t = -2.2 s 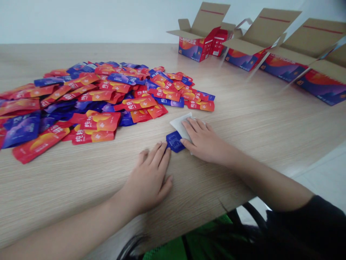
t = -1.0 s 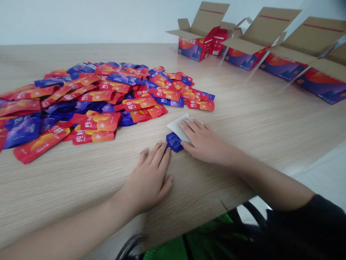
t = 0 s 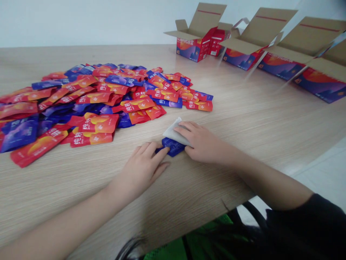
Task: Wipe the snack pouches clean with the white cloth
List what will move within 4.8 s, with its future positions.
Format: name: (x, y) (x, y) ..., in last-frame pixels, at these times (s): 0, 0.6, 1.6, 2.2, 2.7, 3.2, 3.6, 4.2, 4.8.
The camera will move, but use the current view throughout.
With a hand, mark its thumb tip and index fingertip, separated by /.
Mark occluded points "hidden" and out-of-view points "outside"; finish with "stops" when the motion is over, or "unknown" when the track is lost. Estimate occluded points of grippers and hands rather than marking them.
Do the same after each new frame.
white folded cloth: (176, 132) (175, 133) (186, 121) (169, 139) (172, 134) (176, 131) stops
blue-purple snack pouch: (174, 146) (171, 150) (168, 147) (163, 153) (167, 147) (171, 145) (168, 148) (172, 146) (171, 147)
left hand: (166, 162)/(169, 150) (170, 162)/(166, 144) (151, 139)/(153, 148) (154, 152)/(154, 138) (162, 171)/(161, 155) (166, 172)/(166, 152) stops
right hand: (187, 145)/(174, 130) (187, 143)/(173, 131) (192, 127)/(180, 118) (170, 157)/(164, 137) (176, 149)/(171, 131) (179, 144)/(175, 127) (169, 146)/(170, 129) (175, 142)/(175, 125) (174, 145)/(173, 128)

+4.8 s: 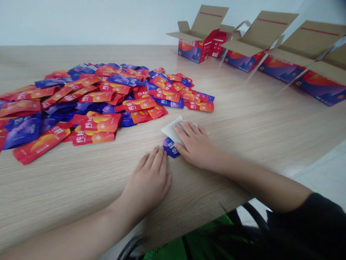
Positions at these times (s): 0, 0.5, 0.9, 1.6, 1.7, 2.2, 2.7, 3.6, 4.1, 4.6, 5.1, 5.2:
white folded cloth: (177, 131) (172, 136) (168, 138) (167, 139) (172, 136) (167, 139) (174, 134) (169, 138) (173, 134) (179, 130) stops
blue-purple snack pouch: (172, 147) (168, 151) (176, 144) (176, 144) (170, 151) (176, 145) (170, 149) (168, 152) (169, 150) (173, 147) stops
right hand: (175, 144)/(174, 128) (172, 150)/(170, 133) (167, 155)/(165, 136) (168, 156)/(165, 138) (172, 149)/(170, 133) (168, 154)/(164, 138) (171, 149)/(171, 132) (170, 152)/(169, 135) (170, 150)/(172, 131) (174, 145)/(176, 127) stops

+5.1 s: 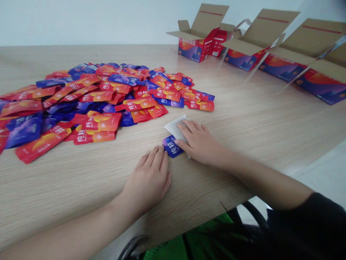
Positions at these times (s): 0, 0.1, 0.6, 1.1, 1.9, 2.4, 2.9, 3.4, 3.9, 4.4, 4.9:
white folded cloth: (180, 129) (179, 129) (176, 132) (168, 139) (175, 133) (168, 138) (169, 137) (177, 130) (178, 129) (173, 135) (168, 138)
blue-purple snack pouch: (174, 145) (173, 146) (172, 147) (176, 144) (172, 148) (176, 144) (167, 151) (172, 147) (173, 146) (170, 149) (177, 144)
right hand: (176, 142)/(178, 126) (174, 143)/(176, 126) (174, 145)/(174, 129) (168, 154)/(167, 136) (174, 147)/(173, 130) (168, 155)/(166, 136) (169, 153)/(168, 135) (173, 145)/(174, 128) (175, 142)/(176, 127) (173, 150)/(171, 132) (169, 154)/(167, 135)

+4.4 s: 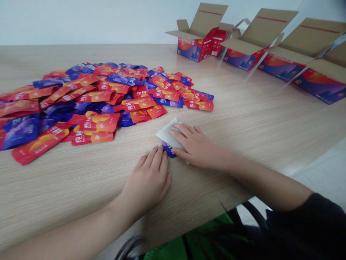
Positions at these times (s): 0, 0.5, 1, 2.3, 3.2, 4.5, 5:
white folded cloth: (172, 135) (167, 138) (171, 135) (168, 137) (174, 133) (166, 139) (170, 136)
blue-purple snack pouch: (170, 149) (176, 144) (168, 150) (175, 144) (170, 148) (176, 144) (168, 151)
right hand: (172, 150)/(170, 132) (168, 154)/(166, 135) (169, 152)/(168, 133) (168, 153)/(168, 134) (171, 150)/(172, 131) (168, 156)/(165, 138) (169, 154)/(168, 135)

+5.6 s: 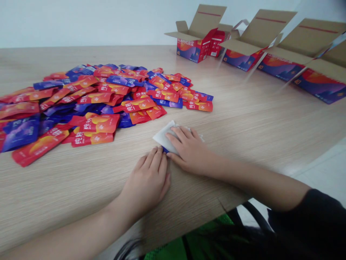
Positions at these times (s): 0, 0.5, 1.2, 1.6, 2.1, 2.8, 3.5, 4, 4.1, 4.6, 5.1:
white folded cloth: (170, 137) (173, 134) (167, 139) (175, 134) (178, 130) (170, 136) (166, 140) stops
blue-purple snack pouch: (167, 152) (169, 149) (176, 144) (170, 149) (172, 147) (168, 152) (176, 144) stops
right hand: (168, 153)/(167, 135) (170, 150)/(171, 132) (168, 157)/(166, 137) (171, 150)/(171, 131) (175, 145)/(176, 128) (170, 153)/(168, 135) (167, 158)/(165, 139) (168, 157)/(166, 137) (168, 157)/(166, 137) (168, 159)/(165, 139) (168, 155)/(166, 137)

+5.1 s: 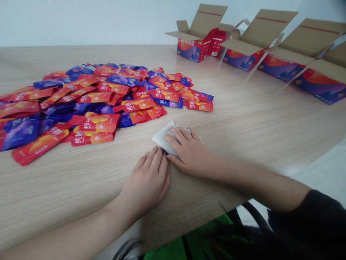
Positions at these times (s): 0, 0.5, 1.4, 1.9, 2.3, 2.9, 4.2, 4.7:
white folded cloth: (168, 138) (172, 135) (172, 136) (171, 138) (167, 140) (168, 139) (177, 133) (172, 138)
blue-purple snack pouch: (175, 145) (168, 151) (170, 150) (169, 152) (176, 145) (175, 144) (172, 147) (169, 152)
right hand: (168, 155)/(167, 136) (170, 152)/(169, 133) (172, 152)/(170, 133) (172, 154)/(169, 134) (169, 158)/(165, 138) (169, 156)/(167, 137) (175, 144)/(175, 129) (171, 153)/(170, 134)

